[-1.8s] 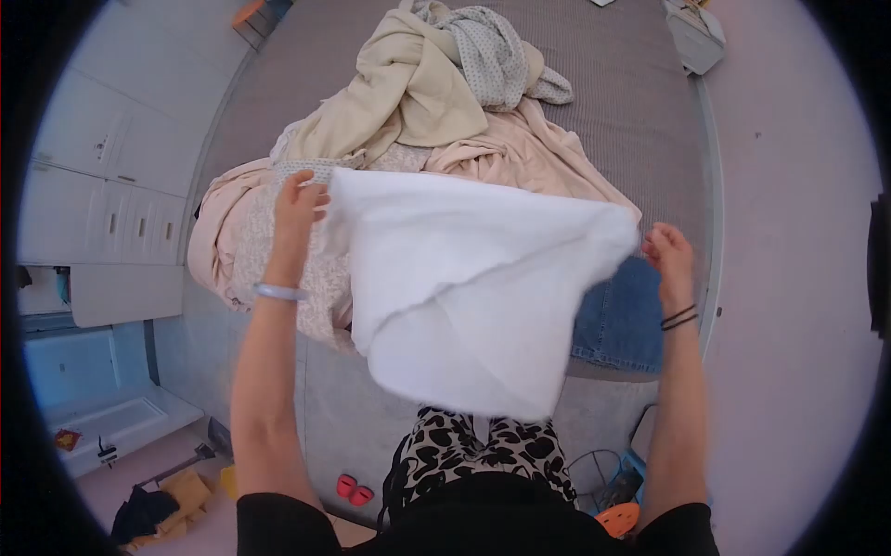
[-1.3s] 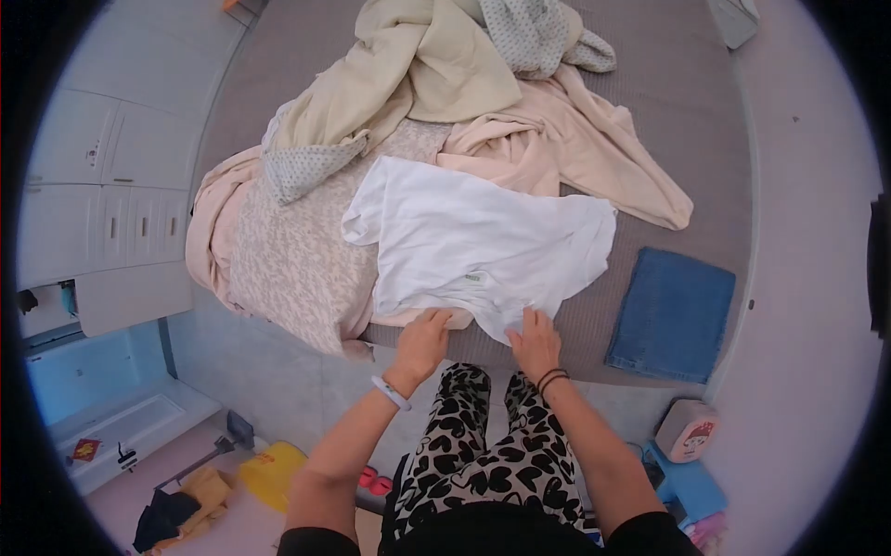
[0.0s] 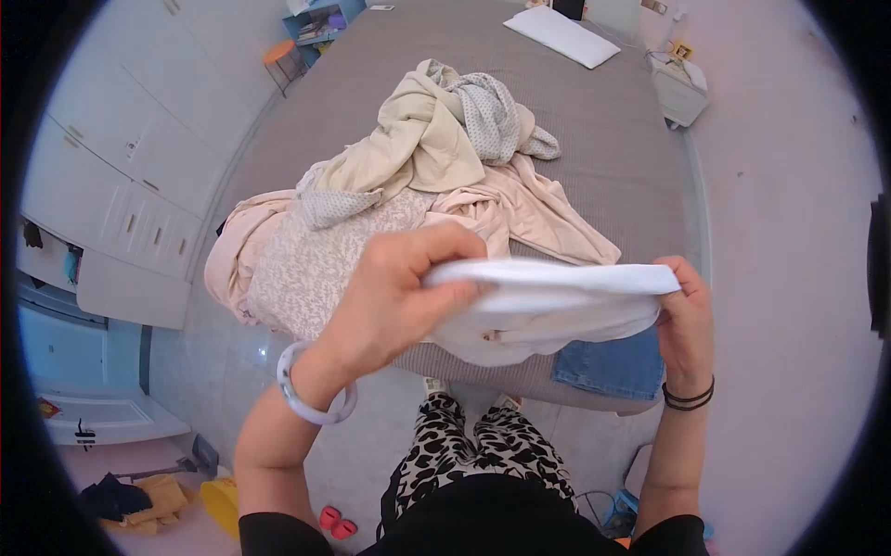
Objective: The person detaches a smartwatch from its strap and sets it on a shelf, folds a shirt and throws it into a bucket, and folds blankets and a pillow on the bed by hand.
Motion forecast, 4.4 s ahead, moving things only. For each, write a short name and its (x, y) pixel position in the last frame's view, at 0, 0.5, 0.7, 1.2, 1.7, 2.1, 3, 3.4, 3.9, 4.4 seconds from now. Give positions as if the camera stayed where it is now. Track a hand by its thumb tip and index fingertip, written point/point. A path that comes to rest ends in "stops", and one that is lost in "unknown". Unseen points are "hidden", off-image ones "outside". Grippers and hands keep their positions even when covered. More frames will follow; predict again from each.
white printed T-shirt: (543, 306) (569, 360) (606, 367) (617, 381) (625, 391) (635, 407) (697, 358) (656, 375) (615, 442) (552, 424)
left hand: (484, 285)/(485, 262) (463, 272)/(482, 251) (543, 319)/(552, 291) (575, 346)/(568, 308) (593, 405)/(588, 349) (616, 481)/(625, 394) (472, 304)/(462, 285) (542, 328)/(592, 321) (557, 482)/(574, 375) (445, 443)/(559, 370)
right hand: (652, 283)/(649, 272) (685, 356)/(685, 335) (708, 354)/(699, 330) (675, 402)/(669, 362) (665, 441)/(652, 375) (689, 352)/(685, 331) unknown

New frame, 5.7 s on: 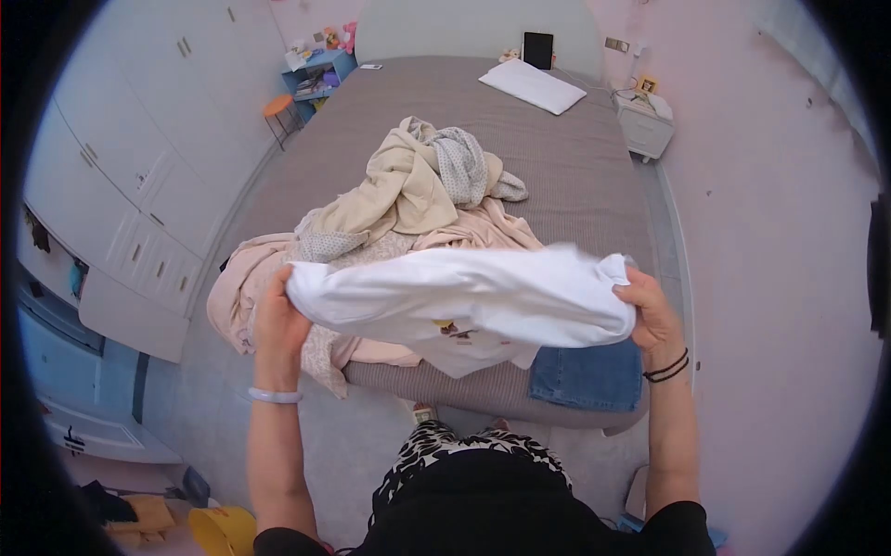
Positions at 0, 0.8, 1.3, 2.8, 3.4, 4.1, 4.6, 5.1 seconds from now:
white printed T-shirt: (466, 299) (421, 251) (429, 288) (424, 244) (286, 233) (143, 341) (143, 273) (124, 312)
left hand: (283, 261)/(298, 251) (271, 197)/(282, 190) (370, 347)/(365, 338) (363, 303)/(368, 307) (288, 300)/(289, 274) (154, 366)/(158, 358) (135, 274)/(143, 270) (116, 319)/(125, 321)
right hand: (644, 275)/(628, 258) (592, 189)/(581, 183) (507, 347)/(518, 335) (516, 273)/(515, 278) (304, 234)/(297, 251) (149, 326)/(156, 331) (145, 274)/(153, 278) (113, 303)/(117, 306)

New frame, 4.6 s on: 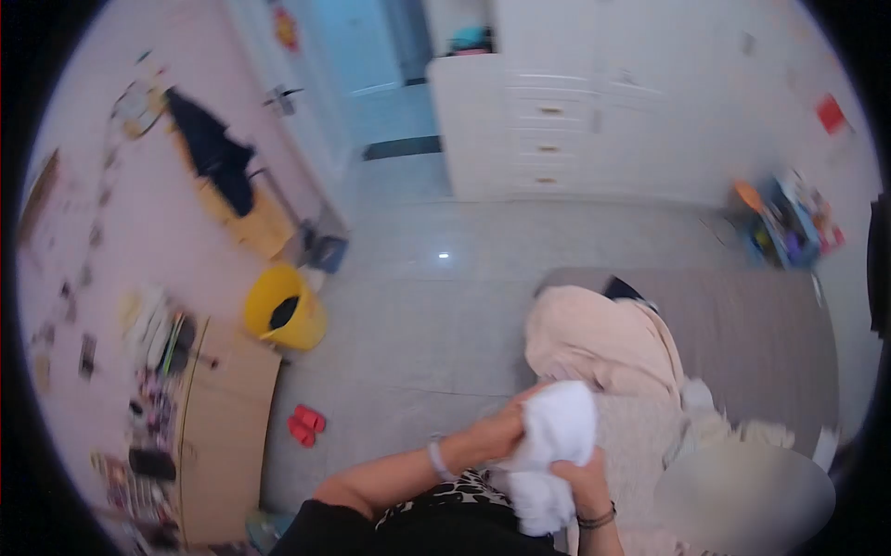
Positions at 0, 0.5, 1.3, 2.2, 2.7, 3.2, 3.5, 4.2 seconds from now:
white printed T-shirt: (554, 448) (473, 352) (309, 290) (227, 258) (268, 288) hidden hidden hidden
cream blanket with grey dotted underside: (724, 431) (724, 431) (724, 431) (724, 431) (724, 431) (724, 431) (724, 431) (727, 468)
left hand: (547, 413)/(560, 398) (451, 382)/(461, 340) (278, 293)/(282, 292) (238, 270)/(235, 268) (310, 305)/(317, 308) (407, 339)/(412, 342) (502, 405)/(511, 405) (689, 459)/(706, 453)
right hand: (552, 467)/(554, 443) (473, 352)/(475, 339) (308, 253)/(319, 272) (276, 260)/(276, 268) (290, 283)/(293, 290) (402, 406)/(401, 412) (488, 480)/(477, 480) (541, 514)/(531, 511)

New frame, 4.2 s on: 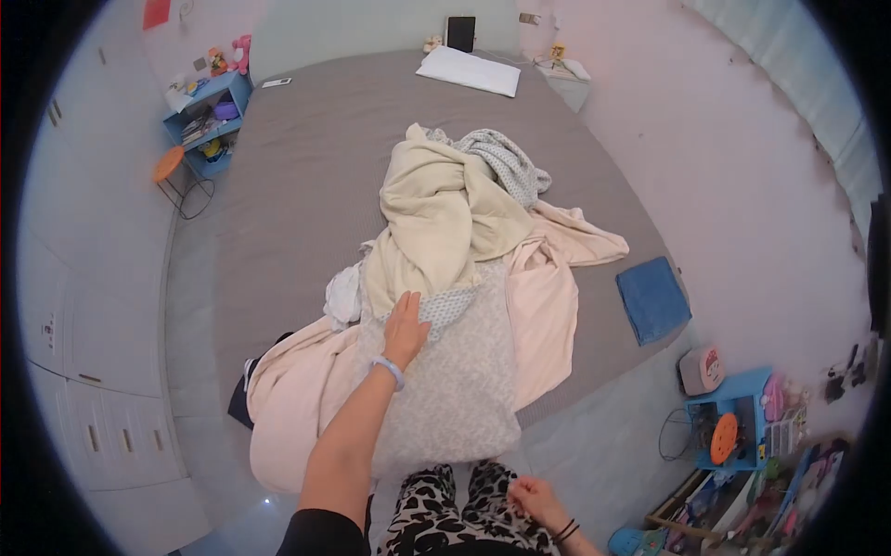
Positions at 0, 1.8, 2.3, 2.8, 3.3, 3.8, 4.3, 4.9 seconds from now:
cream blanket with grey dotted underside: (443, 215) (371, 260) (379, 363) (247, 397) (209, 362) (172, 269) (216, 222) (253, 173)
left hand: (425, 324)/(418, 300) (86, 438)/(74, 420) (371, 549)/(369, 543) (220, 552)/(213, 545) (152, 475)/(149, 471) (93, 313)/(96, 307) (117, 218)/(122, 219) (170, 164)/(173, 169)
right hand: (512, 487)/(511, 496) (681, 209)/(644, 197) (502, 453)/(493, 445) (219, 497)/(227, 491) (178, 440)/(183, 436) (138, 304)/(148, 300) (156, 266)/(168, 259) (207, 197)/(214, 198)

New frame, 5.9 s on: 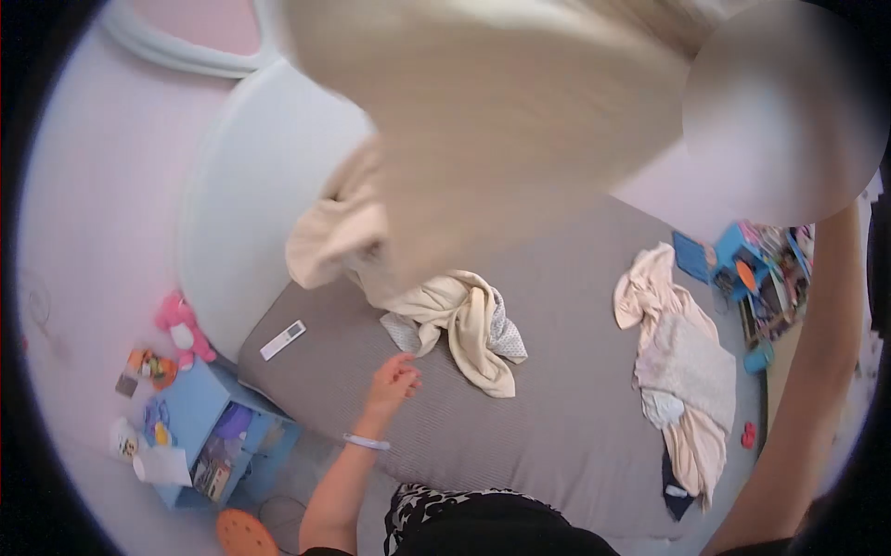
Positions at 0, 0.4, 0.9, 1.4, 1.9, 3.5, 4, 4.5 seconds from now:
cream blanket with grey dotted underside: (466, 181) (544, 376) (582, 381) (543, 370) (645, 341) (542, 302) (541, 314) (561, 345)
left hand: (413, 375)/(415, 360) (402, 469)/(400, 463) (503, 461)/(499, 457) (418, 493)/(416, 492) (483, 394)/(488, 400) (424, 155)/(424, 146) (579, 405)/(596, 407) (482, 369)/(490, 364)
right hand: (770, 115)/(765, 107) (782, 342)/(783, 339) (550, 484)/(546, 490) (564, 407)/(557, 406) unknown

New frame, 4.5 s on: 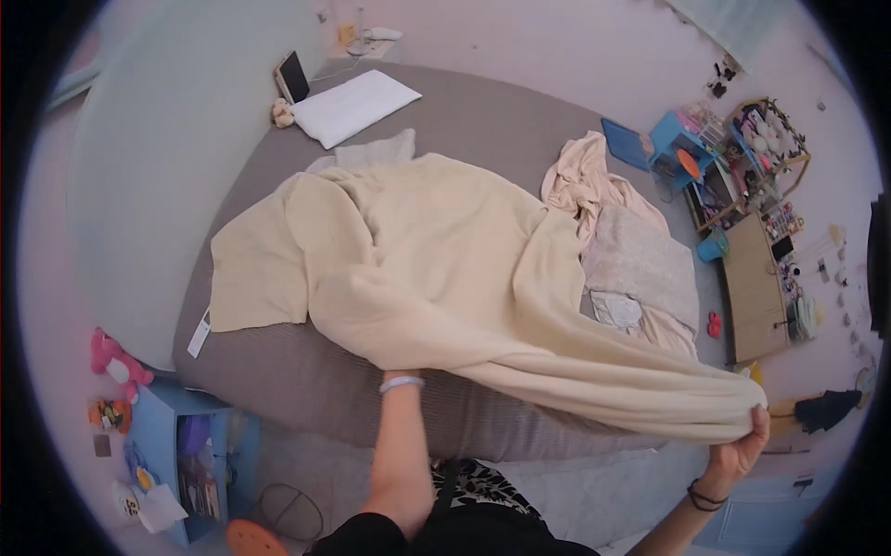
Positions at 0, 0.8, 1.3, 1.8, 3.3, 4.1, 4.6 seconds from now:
cream blanket with grey dotted underside: (452, 278) (580, 298) (505, 384) (562, 409) (386, 308) (431, 247) (469, 291)
left hand: (384, 313)/(394, 304) (367, 252)/(363, 226) (347, 351)/(337, 335) (261, 240)/(277, 228) (225, 320)/(229, 310) (168, 72)/(168, 53) unknown

